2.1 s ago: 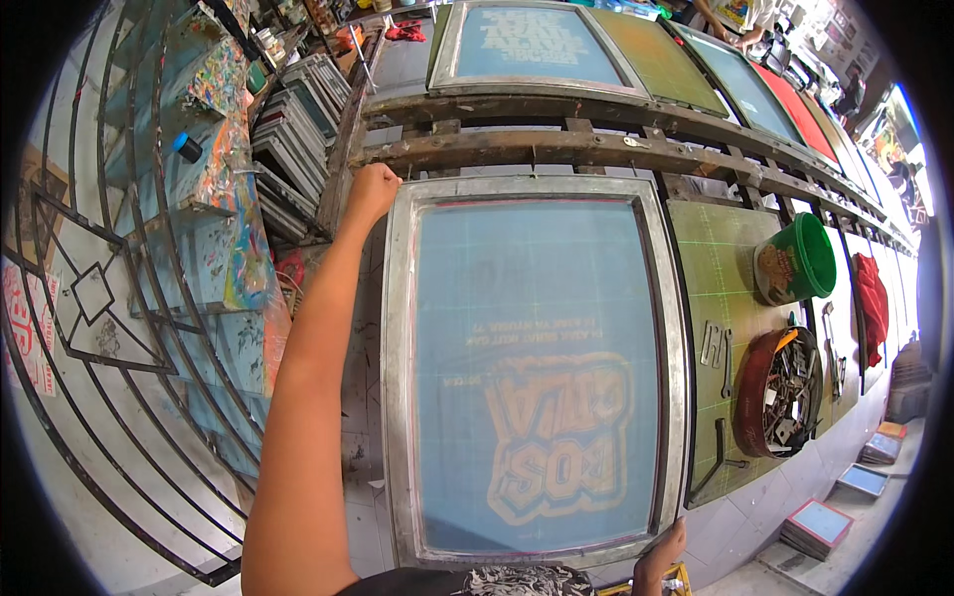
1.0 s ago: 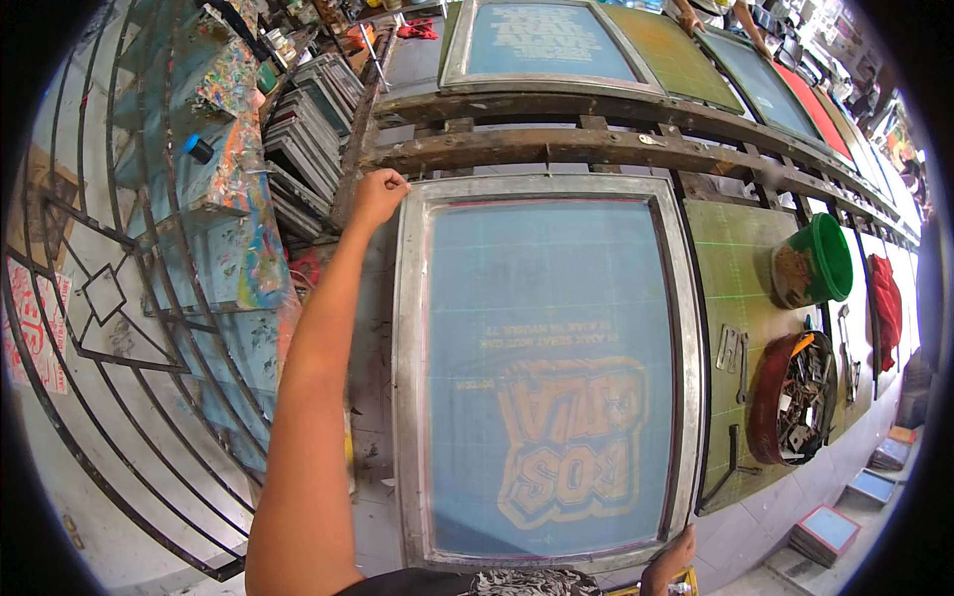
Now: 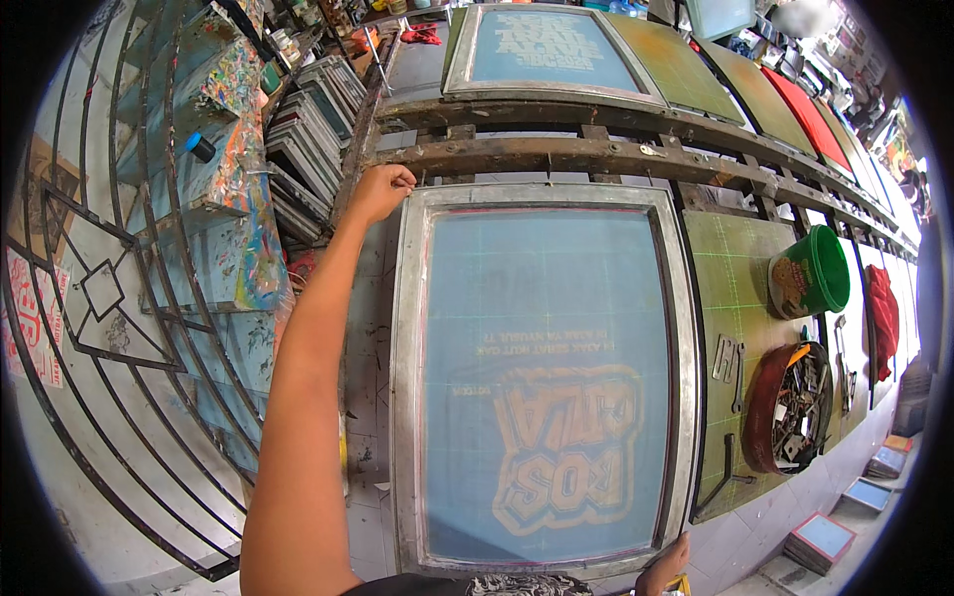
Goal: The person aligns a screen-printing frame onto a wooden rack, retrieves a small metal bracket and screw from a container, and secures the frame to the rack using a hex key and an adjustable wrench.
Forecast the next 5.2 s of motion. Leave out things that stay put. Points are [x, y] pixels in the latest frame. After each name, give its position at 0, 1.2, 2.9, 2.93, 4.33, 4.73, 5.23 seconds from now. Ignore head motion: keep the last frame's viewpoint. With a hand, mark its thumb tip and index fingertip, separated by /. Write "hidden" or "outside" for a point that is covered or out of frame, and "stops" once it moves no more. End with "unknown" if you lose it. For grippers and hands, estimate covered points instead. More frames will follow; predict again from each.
left hand: [408, 190]/[411, 183] [432, 202]/[416, 188] [416, 207]/[412, 200] [416, 207]/[412, 201] [411, 208]/[409, 206] stops
right hand: [679, 536]/[671, 539] [459, 199]/[455, 186] [425, 185]/[426, 173] [422, 186]/[424, 174] [486, 173]/[488, 174] [496, 176]/[498, 177] [486, 183]/[487, 182]

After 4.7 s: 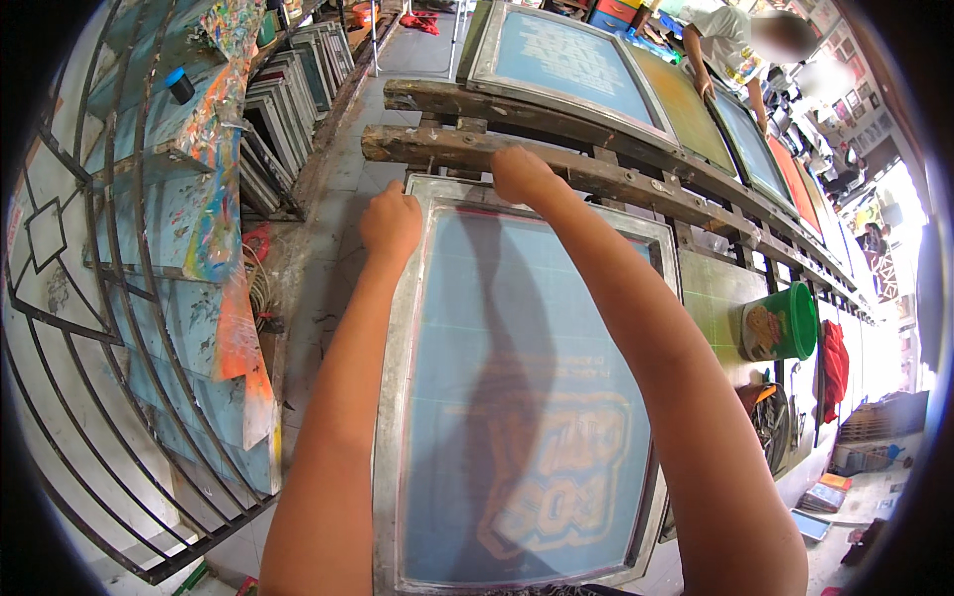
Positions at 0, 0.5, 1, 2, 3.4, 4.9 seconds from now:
left hand: [405, 197]/[400, 195] [399, 196]/[394, 191] [399, 196]/[394, 195] [398, 198]/[392, 197] [398, 198]/[392, 195] [397, 184]/[388, 178]
right hand: [500, 178]/[500, 180] [489, 184]/[487, 183] [510, 183]/[508, 183] [534, 190]/[535, 189] [541, 192]/[547, 191] [688, 403]/[704, 396]

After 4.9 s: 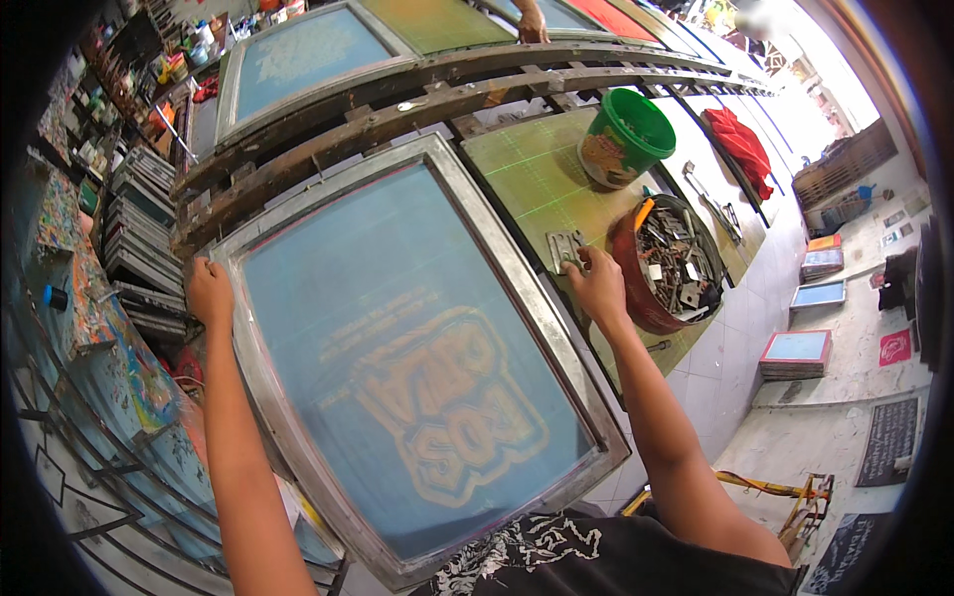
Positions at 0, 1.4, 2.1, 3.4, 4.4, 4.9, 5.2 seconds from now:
small slotted metal bracket: [563, 250] [313, 175] [308, 183] [316, 183] [312, 185] stops
left hand: [210, 264]/[205, 262] [281, 291]/[265, 280] stops
right hand: [558, 267]/[575, 250] [314, 192]/[336, 169] [311, 201]/[331, 183] [317, 199]/[337, 180] [313, 212]/[326, 183] stops

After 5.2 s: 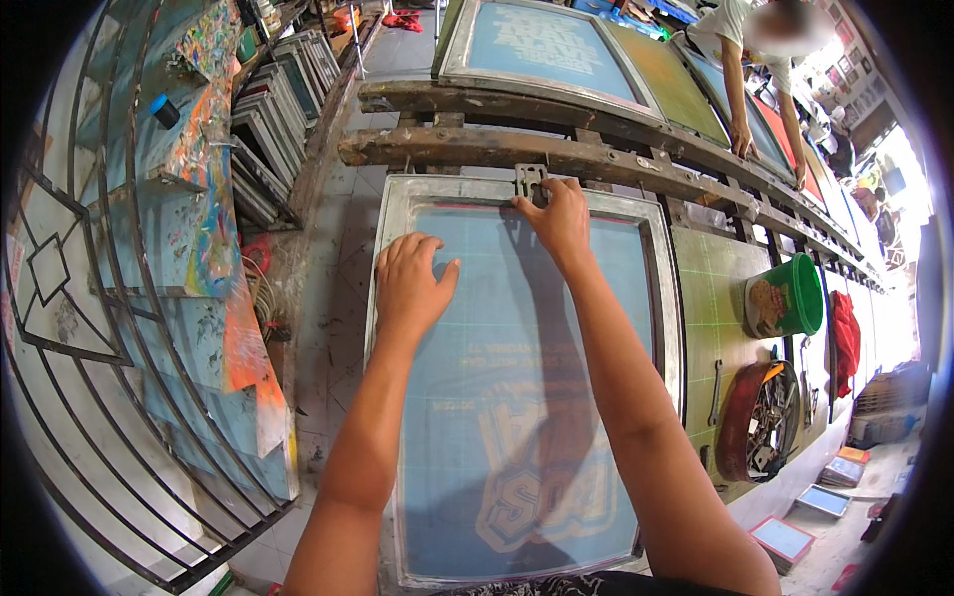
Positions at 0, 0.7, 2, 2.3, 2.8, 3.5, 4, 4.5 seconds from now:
left hand: [451, 264]/[438, 247] [452, 264]/[439, 247] [451, 264]/[438, 248] [451, 264]/[438, 247] [435, 254]/[423, 240] [506, 321]/[506, 296] [669, 513]/[671, 494] [766, 521]/[767, 506]
right hand: [520, 201]/[547, 184] [530, 207]/[556, 192] [515, 205]/[546, 192] [521, 210]/[555, 188] [622, 443]/[640, 417] [760, 432]/[762, 424] [747, 426]/[746, 419] [784, 511]/[783, 503]

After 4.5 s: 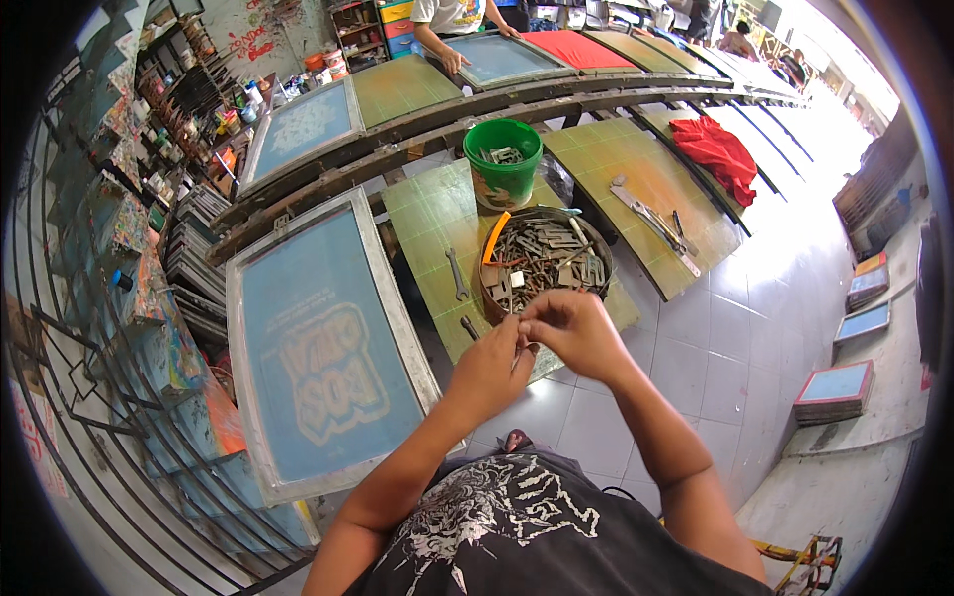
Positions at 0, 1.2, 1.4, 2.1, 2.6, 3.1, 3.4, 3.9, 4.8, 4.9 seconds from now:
long steel bolt: [519, 353] [538, 436] [533, 436] [572, 384] [617, 373] [616, 361] [603, 355] [593, 349] [589, 339] [584, 341]
left hand: [527, 348]/[520, 332] [532, 438]/[535, 439] [534, 445]/[534, 448] [569, 393]/[568, 394] [613, 380]/[613, 386] [619, 375]/[621, 379] [605, 355]/[604, 363] [597, 362]/[594, 368] [589, 344]/[595, 357] [588, 340]/[594, 355]
right hand: [530, 325]/[530, 319] [548, 433]/[536, 417] [545, 441]/[530, 427] [586, 383]/[569, 369] [629, 367]/[615, 357] [629, 356]/[616, 347] [620, 348]/[605, 339] [606, 345]/[592, 334] [601, 332]/[588, 320] [601, 330]/[589, 318]

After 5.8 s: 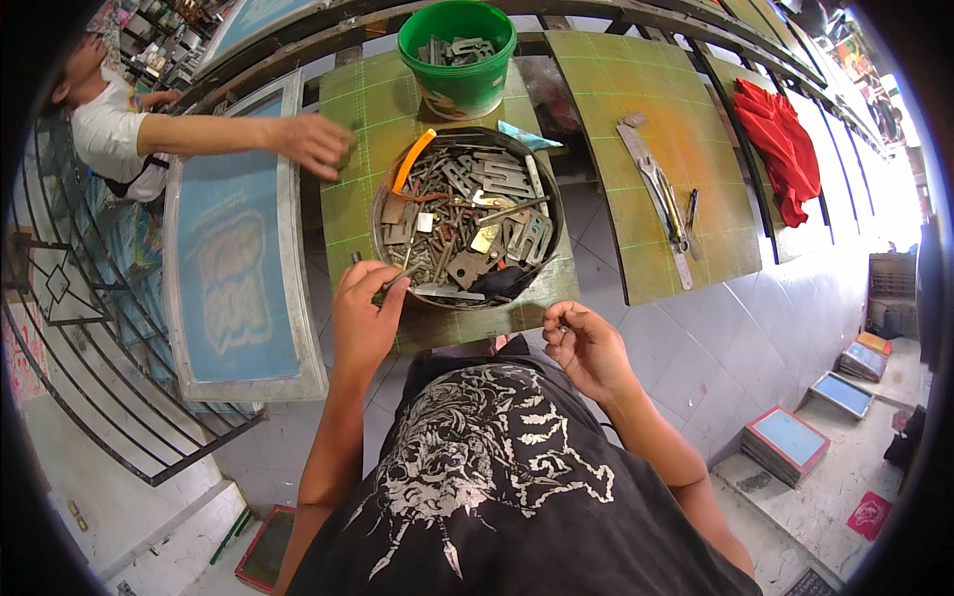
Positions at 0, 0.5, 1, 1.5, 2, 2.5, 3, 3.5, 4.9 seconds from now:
long steel bolt: [396, 279] [360, 257] [384, 298] [373, 287] [369, 282] [370, 271] [367, 271] [367, 269] [355, 277]
flat rusty metal plate: [394, 210] [394, 210] [394, 210] [394, 210] [394, 210] [400, 210] [425, 170] [442, 172] [442, 172]
left hand: [402, 281]/[397, 276] [361, 267]/[364, 264] [383, 308]/[377, 303] [372, 294]/[369, 290] [368, 290]/[365, 286] [369, 279]/[364, 277] [366, 279]/[362, 278] [364, 277]/[362, 275] [354, 281]/[355, 280]
right hand: [566, 305]/[549, 309] [517, 279]/[524, 268] [450, 255]/[466, 245] [443, 254]/[451, 240] [436, 253]/[441, 243] [417, 249]/[415, 223] [444, 157]/[446, 150] [425, 236]/[415, 223] [420, 232]/[427, 226]

